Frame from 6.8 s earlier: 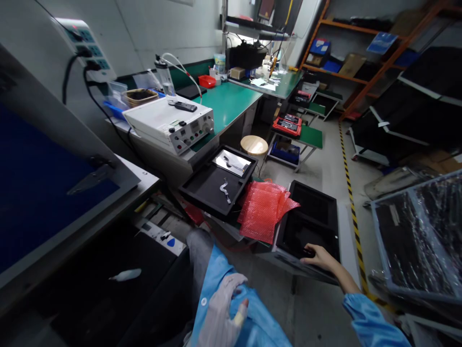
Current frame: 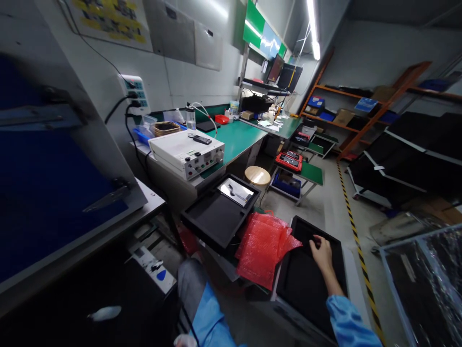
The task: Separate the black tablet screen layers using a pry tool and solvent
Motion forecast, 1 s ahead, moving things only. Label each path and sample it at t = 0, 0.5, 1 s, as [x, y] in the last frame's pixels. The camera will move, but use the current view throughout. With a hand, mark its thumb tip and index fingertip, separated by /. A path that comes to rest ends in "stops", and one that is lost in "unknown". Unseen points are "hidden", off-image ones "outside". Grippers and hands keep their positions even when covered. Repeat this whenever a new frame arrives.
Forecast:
right hand: [303, 229]/[305, 233] [204, 330]/[191, 320] [191, 325]/[200, 338]

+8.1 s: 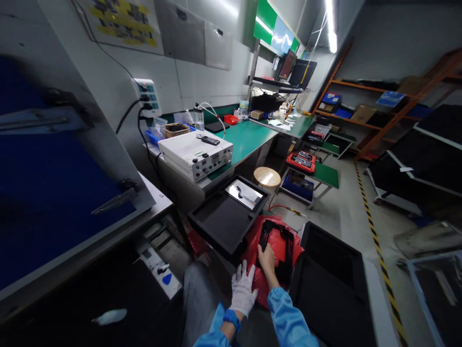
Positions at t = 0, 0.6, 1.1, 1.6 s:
bunch of thin black plastic frames: [276, 250] [286, 240] [329, 294] [329, 294]
right hand: [256, 241]/[261, 242] [267, 240]/[270, 244] [307, 293]/[312, 292] [285, 298]/[297, 278]

